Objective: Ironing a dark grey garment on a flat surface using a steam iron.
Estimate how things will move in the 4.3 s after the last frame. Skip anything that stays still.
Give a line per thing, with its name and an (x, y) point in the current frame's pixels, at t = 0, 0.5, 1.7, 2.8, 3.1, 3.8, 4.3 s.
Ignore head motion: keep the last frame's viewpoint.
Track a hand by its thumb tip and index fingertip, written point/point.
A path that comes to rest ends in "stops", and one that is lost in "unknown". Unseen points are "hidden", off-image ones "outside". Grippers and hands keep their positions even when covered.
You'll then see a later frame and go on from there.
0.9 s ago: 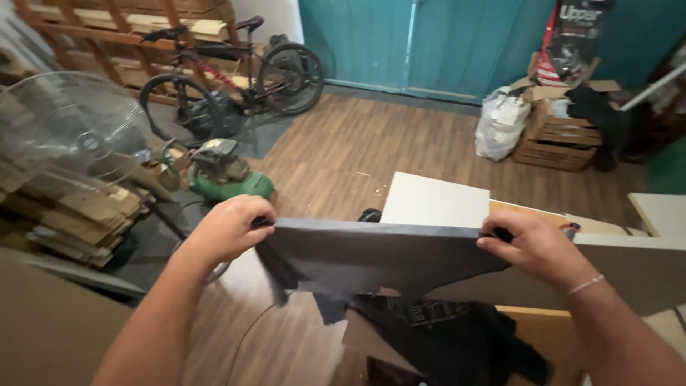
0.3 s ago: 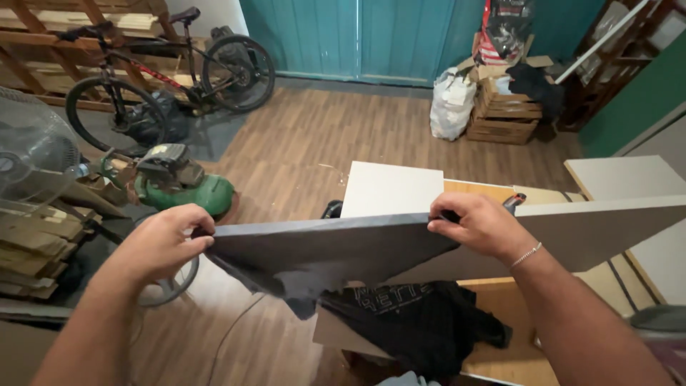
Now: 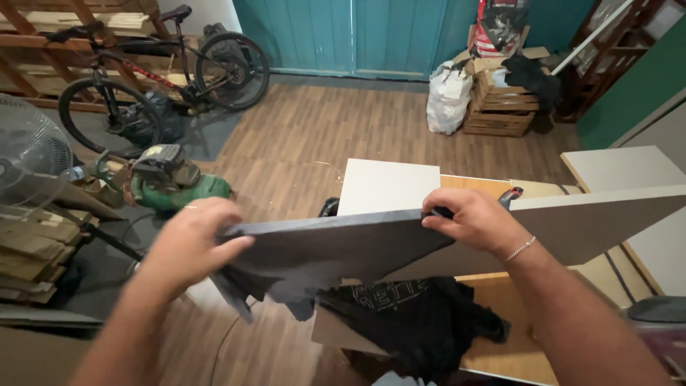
dark grey garment: (327, 257) (355, 255) (350, 257) (333, 260) (319, 256) (321, 257) (331, 254)
pink and white steam iron: hidden outside outside (417, 221) (390, 214) (366, 210) (373, 206)
left hand: (247, 240)/(243, 221) (346, 231)/(340, 216) (343, 235)/(334, 227) (316, 239)/(311, 226) (298, 237)/(295, 226) stops
right hand: (423, 220)/(422, 209) (434, 237)/(437, 218) outside (400, 198)/(428, 181) (375, 172)/(414, 171) (344, 174)/(386, 172) (345, 173)/(386, 170)

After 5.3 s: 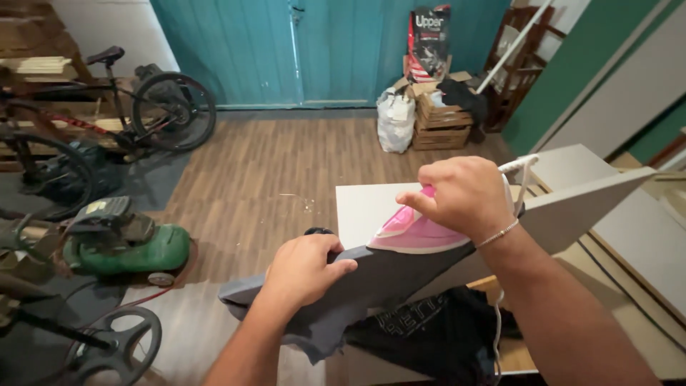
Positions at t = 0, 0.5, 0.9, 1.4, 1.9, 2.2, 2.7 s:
dark grey garment: (367, 284) (368, 288) (372, 288) (367, 294) (361, 296) (359, 298) (356, 310)
pink and white steam iron: (431, 228) (431, 228) (435, 232) (434, 234) (433, 236) (400, 245) (365, 257)
left hand: (351, 265)/(340, 258) (350, 266)/(340, 255) (313, 279)/(304, 266) (288, 288)/(283, 272) (264, 299)/(260, 281) (253, 300)/(249, 281) (246, 302)/(248, 291)
right hand: (397, 195)/(434, 191) (401, 195)/(435, 191) (403, 197)/(438, 193) (405, 199)/(439, 195) (401, 198)/(437, 197) (365, 210)/(405, 207) (330, 217)/(375, 222)

